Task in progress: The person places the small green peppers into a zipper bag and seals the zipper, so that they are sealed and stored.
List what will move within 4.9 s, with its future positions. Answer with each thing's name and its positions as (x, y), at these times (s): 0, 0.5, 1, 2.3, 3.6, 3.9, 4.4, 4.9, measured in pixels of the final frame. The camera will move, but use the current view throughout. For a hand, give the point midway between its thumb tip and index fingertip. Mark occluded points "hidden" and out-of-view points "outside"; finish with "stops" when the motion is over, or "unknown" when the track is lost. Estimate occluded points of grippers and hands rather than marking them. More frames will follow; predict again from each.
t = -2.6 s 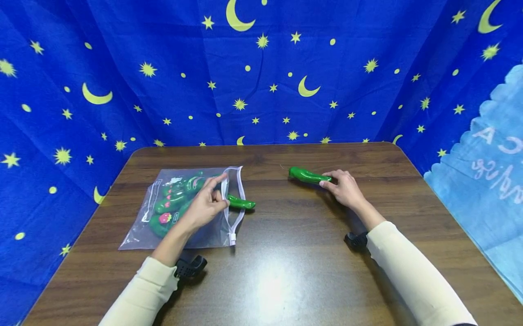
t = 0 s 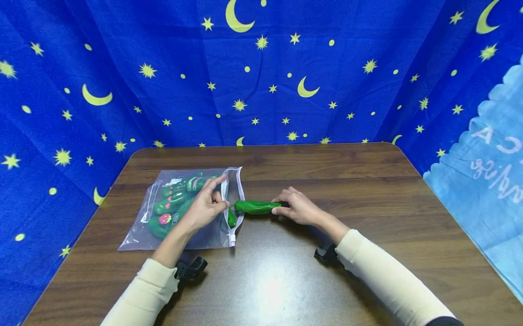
small green pepper: (257, 207) (251, 207) (241, 207) (238, 208) (240, 208) (237, 207) (233, 209) (231, 214)
right hand: (270, 208) (263, 208) (250, 208) (251, 203) (255, 205) (250, 205) (239, 210) (232, 214)

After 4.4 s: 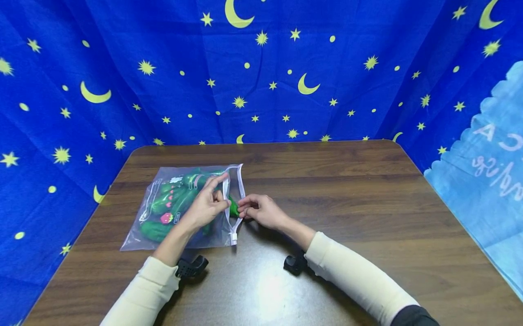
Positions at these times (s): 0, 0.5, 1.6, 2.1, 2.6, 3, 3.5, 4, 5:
left hand: (226, 188) (226, 188) (227, 187) (216, 194) (210, 237) (216, 257) (224, 261) (231, 260) (224, 247)
right hand: (239, 208) (232, 212) (243, 213) (246, 219) (243, 224) (240, 233) (235, 246) (231, 249) (225, 239)

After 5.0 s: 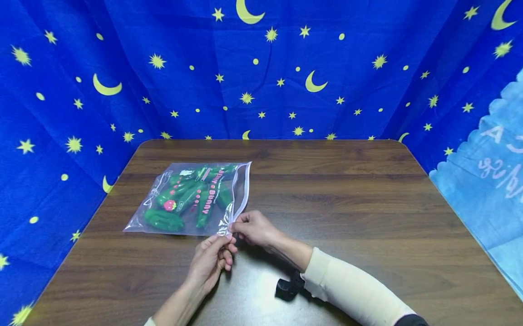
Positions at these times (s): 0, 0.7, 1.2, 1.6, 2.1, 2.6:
right hand: (231, 232) (238, 210) (238, 197) (240, 186) (241, 174) (242, 157)

